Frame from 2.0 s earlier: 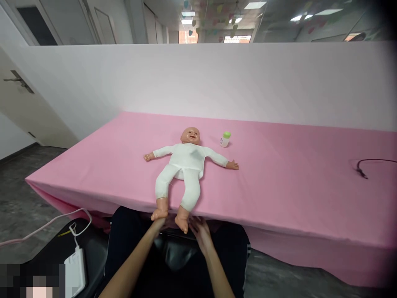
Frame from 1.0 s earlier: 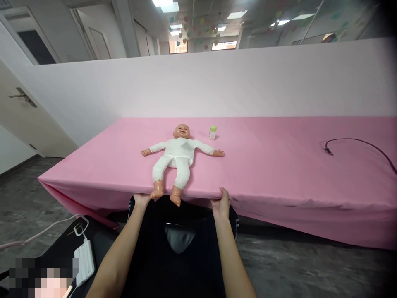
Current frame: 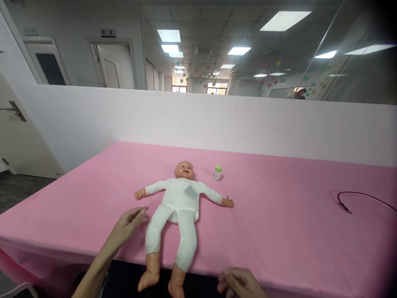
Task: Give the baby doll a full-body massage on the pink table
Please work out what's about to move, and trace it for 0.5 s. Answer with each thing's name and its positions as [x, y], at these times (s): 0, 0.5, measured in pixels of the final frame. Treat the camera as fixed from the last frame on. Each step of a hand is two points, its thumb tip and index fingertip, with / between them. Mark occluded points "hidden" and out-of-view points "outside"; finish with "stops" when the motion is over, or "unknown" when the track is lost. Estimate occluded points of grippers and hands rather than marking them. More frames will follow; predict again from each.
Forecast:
left hand: [147, 214]/[149, 212] [170, 202]/[168, 192]
right hand: [220, 262]/[219, 280] [196, 213]/[196, 202]

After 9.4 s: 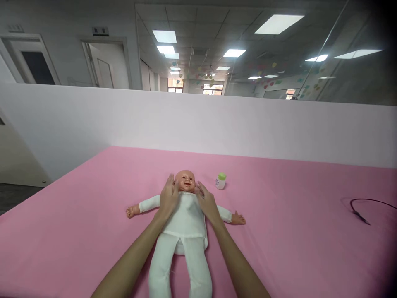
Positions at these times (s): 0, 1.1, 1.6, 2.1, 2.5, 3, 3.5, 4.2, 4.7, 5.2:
left hand: [179, 180]/[179, 177] [203, 168]/[218, 171] [165, 208]/[181, 193] [164, 225]/[188, 213] [172, 184]/[174, 177] [181, 171]/[183, 180] [180, 173]/[181, 183] [182, 173]/[181, 182] [185, 193]/[184, 178] [184, 191]/[184, 179]
right hand: [196, 187]/[197, 181] [213, 179]/[214, 169] [162, 244]/[178, 198] [162, 248]/[174, 206] [191, 198]/[189, 192] [192, 173]/[191, 173] [192, 173]/[189, 174] [191, 174]/[190, 173] [187, 193]/[191, 171] [188, 193]/[191, 171]

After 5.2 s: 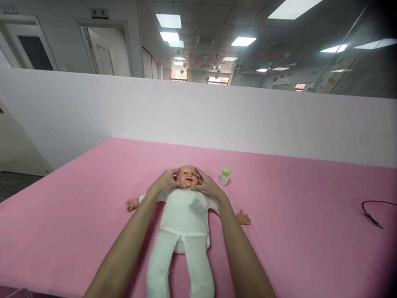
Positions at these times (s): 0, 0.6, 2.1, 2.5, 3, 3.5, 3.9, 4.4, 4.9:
left hand: [186, 186]/[186, 173] [182, 178]/[183, 176] [175, 213]/[180, 213] [146, 187]/[145, 188] [168, 204]/[171, 201] [151, 189]/[150, 189] [152, 191]/[151, 191] [169, 209]/[172, 208] [158, 197]/[157, 194]
right hand: [190, 188]/[194, 166] [196, 182]/[197, 169] [199, 218]/[194, 214] [235, 195]/[237, 195] [207, 211]/[207, 206] [231, 195]/[234, 198] [228, 197]/[233, 198] [211, 213]/[211, 209] [228, 203]/[233, 201]

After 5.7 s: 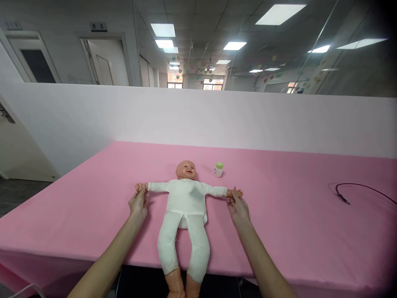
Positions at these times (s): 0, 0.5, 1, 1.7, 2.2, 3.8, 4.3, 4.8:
left hand: [147, 183]/[144, 187] [177, 204]/[183, 201] [146, 185]/[144, 189] [152, 185]/[150, 186] [175, 199]/[179, 195] [208, 162]/[216, 164] unknown
right hand: [231, 187]/[233, 192] [201, 208]/[194, 209] [230, 189]/[233, 193] [225, 187]/[229, 191] [202, 202]/[200, 199] [224, 174]/[217, 165] [205, 170]/[207, 158] [184, 177]/[188, 161]

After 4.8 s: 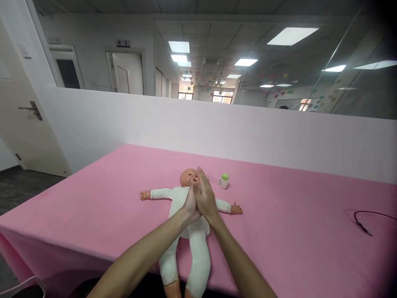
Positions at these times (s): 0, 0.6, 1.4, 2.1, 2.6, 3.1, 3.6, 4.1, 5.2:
left hand: [191, 176]/[207, 176] [174, 199]/[170, 189] [177, 203]/[172, 192] [149, 194]/[146, 196] [171, 169]/[169, 170] [179, 174]/[175, 178] [166, 219]/[169, 218] [181, 177]/[175, 179] [175, 174]/[170, 180]
right hand: [190, 185]/[195, 169] [209, 206]/[214, 198] [206, 202]/[208, 199] [232, 204]/[234, 206] [216, 179]/[215, 179] [208, 181]/[210, 184] [217, 230]/[215, 231] [205, 182]/[207, 186] [206, 180]/[206, 183]

